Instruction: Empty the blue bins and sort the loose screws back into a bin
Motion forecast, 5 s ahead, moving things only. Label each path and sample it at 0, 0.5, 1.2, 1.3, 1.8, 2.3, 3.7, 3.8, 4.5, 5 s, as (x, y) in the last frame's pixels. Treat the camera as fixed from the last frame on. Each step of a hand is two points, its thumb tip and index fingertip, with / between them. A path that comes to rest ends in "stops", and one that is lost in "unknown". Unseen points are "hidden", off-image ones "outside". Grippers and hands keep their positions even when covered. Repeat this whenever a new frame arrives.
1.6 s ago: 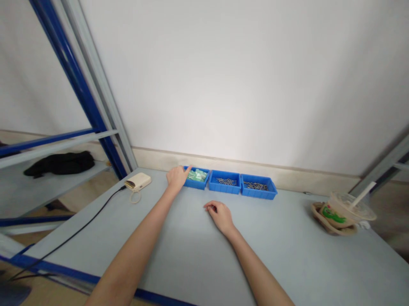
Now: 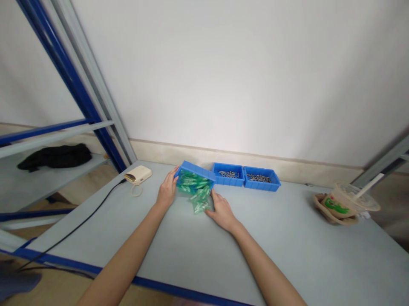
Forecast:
blue plastic bin: (196, 177) (195, 176) (192, 180) (190, 180) (181, 176) (173, 169) (197, 171) (189, 171) stops
blue plastic bin: (228, 174) (228, 174) (228, 174) (228, 174) (228, 174) (228, 174) (228, 174) (226, 177) (219, 182) (216, 183)
bunch of green plastic bags: (195, 190) (190, 204) (177, 213) stops
bunch of silver screws: (228, 174) (228, 174) (228, 174) (228, 174) (228, 174) (228, 174) (228, 174) (228, 176) (221, 183) (213, 189)
left hand: (177, 178)/(180, 169) (175, 178)/(178, 170) (172, 182)/(177, 172) (171, 182)/(176, 172) (160, 178)/(163, 169) (155, 168)/(154, 159) (193, 170)/(195, 166) (206, 180)/(209, 178) (202, 178)/(200, 174) (199, 179)/(199, 169)
right hand: (206, 211)/(210, 187) (206, 213)/(207, 191) (207, 213)/(204, 196) (207, 213)/(205, 195) (208, 213)/(203, 195) (208, 213)/(203, 197) (237, 191)/(233, 175) (236, 192)/(230, 180) (227, 196)/(218, 192) (219, 201)/(213, 198)

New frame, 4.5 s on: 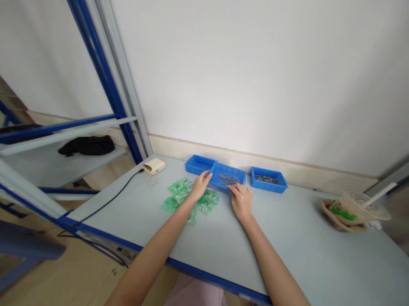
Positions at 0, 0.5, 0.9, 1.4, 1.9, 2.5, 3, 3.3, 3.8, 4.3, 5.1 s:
blue plastic bin: (227, 178) (224, 178) (223, 184) (221, 178) (238, 174) (232, 175) (229, 172) stops
blue plastic bin: (268, 179) (268, 179) (268, 179) (268, 179) (268, 179) (268, 179) (268, 179) (268, 179) (272, 186) (267, 192) (230, 182)
bunch of silver screws: (228, 179) (221, 184) (223, 201) (226, 212) (226, 212) (226, 212) (221, 205) (222, 208) (224, 215) stops
bunch of dark metal screws: (266, 178) (266, 178) (266, 178) (266, 178) (266, 178) (266, 178) (266, 178) (266, 178) (271, 185) (266, 197) (225, 200)
left hand: (211, 173)/(209, 170) (209, 173)/(209, 164) (206, 183)/(210, 173) (204, 176)/(204, 166) (225, 165)/(221, 164) (238, 290)/(245, 252) (230, 232)/(239, 220) (228, 218)/(236, 209) (211, 178)/(216, 178) (226, 194)/(229, 185) (222, 194)/(222, 189)
right hand: (234, 191)/(225, 187) (226, 195)/(221, 192) (239, 189)/(243, 180) (246, 182)/(244, 175) (244, 181)/(257, 177) (239, 184)/(248, 174) (237, 183)/(246, 171) (277, 182)/(279, 175) (288, 186)/(285, 185) (284, 189)/(286, 188) (245, 187)/(239, 185)

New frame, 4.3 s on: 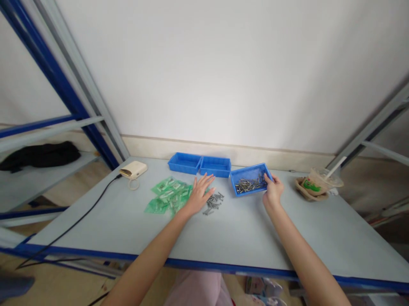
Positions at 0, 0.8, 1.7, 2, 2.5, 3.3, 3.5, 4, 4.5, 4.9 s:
blue plastic bin: (251, 180) (215, 176) (213, 181) (246, 170) (256, 171) (245, 167) stops
bunch of dark metal screws: (251, 184) (213, 193) (215, 202) stops
metal screw: hidden hidden hidden (233, 210) (233, 210) (233, 210) (238, 205) (221, 180) (221, 181) (218, 182)
left hand: (213, 188)/(215, 179) (209, 188)/(209, 184) (207, 186)/(210, 184) (207, 187)/(208, 187) (199, 185)/(200, 184) (201, 181)/(205, 176) (204, 184)/(208, 181) (218, 184)/(222, 182) (217, 185)/(219, 184) (213, 181)/(214, 185)
right hand: (264, 175)/(266, 174) (230, 178)/(224, 177) (222, 189)/(211, 192) (265, 169)/(262, 162) (271, 171)/(269, 169) (244, 185)/(243, 180) (238, 208)/(238, 206) (221, 180)/(223, 180) (219, 183)/(222, 185) (221, 186)/(220, 186)

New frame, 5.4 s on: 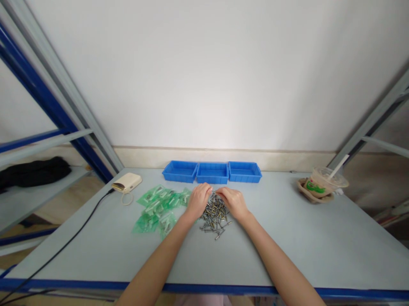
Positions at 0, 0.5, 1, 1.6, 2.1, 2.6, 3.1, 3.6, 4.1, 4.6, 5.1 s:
metal screw: (215, 192) (217, 192) (218, 193) (216, 191) (216, 192) (236, 167) (242, 171) hidden hidden hidden hidden
left hand: (211, 188)/(211, 195) (214, 191)/(212, 200) (216, 192)/(215, 202) (215, 190)/(212, 201) (216, 192)/(215, 200) (202, 181)/(203, 191) (205, 185)/(206, 193) (209, 188)/(211, 187) (188, 181)/(186, 172) (191, 183)/(189, 173) (217, 201)/(217, 197)
right hand: (219, 194)/(216, 195) (220, 194)/(220, 194) (219, 195)/(220, 195) (219, 195)/(219, 194) (219, 196)/(219, 196) (236, 168)/(237, 170) (226, 205)/(223, 202) (223, 205)/(220, 203) (221, 206)/(217, 206) (222, 206)/(218, 203) (225, 200)/(221, 200)

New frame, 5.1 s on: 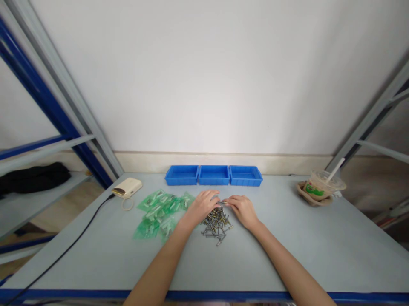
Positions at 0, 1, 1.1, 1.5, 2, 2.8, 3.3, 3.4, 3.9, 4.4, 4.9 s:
metal screw: hidden hidden hidden hidden hidden hidden hidden hidden (224, 210) (223, 200) (223, 199)
left hand: (218, 205)/(218, 201) (220, 202)/(220, 206) (220, 201)/(220, 205) (218, 201)/(220, 204) (218, 200)/(218, 207) (218, 199)/(217, 209) (203, 186)/(207, 197) (204, 187)/(207, 198) (209, 190)/(210, 201) (220, 200)/(217, 202) (217, 196)/(217, 204)
right hand: (226, 204)/(222, 204) (227, 202)/(224, 203) (226, 201)/(223, 203) (226, 202)/(225, 204) (223, 204)/(222, 208) (225, 203)/(225, 205) (238, 175)/(240, 171) (229, 190)/(230, 187) (222, 213)/(223, 210) (227, 199)/(227, 195) (225, 199)/(224, 199)

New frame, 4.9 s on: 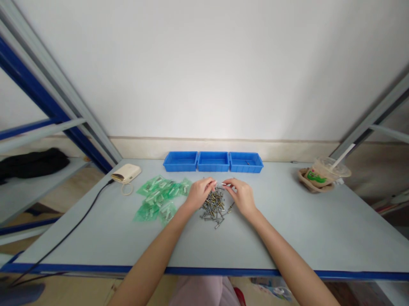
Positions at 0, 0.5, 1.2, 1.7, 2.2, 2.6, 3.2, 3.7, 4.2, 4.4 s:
metal screw: (221, 185) (220, 186) (221, 187) (221, 186) (241, 153) hidden hidden hidden hidden hidden
metal screw: hidden (241, 187) (241, 187) (241, 187) (241, 187) (242, 192) (211, 191) stops
left hand: (215, 183)/(215, 190) (217, 185)/(215, 192) (219, 187)/(216, 197) (217, 185)/(217, 190) (196, 172)/(203, 183) (204, 176)/(207, 187) (215, 188)/(213, 187) (217, 190)/(215, 189) stops
right hand: (223, 186)/(222, 185) (223, 188)/(221, 187) (224, 187)/(223, 187) (223, 189)/(220, 183) (243, 156)/(243, 155) (250, 190)/(251, 189) (218, 185)/(219, 185) (220, 186)/(222, 181) (222, 185)/(221, 187) (221, 186)/(221, 186)

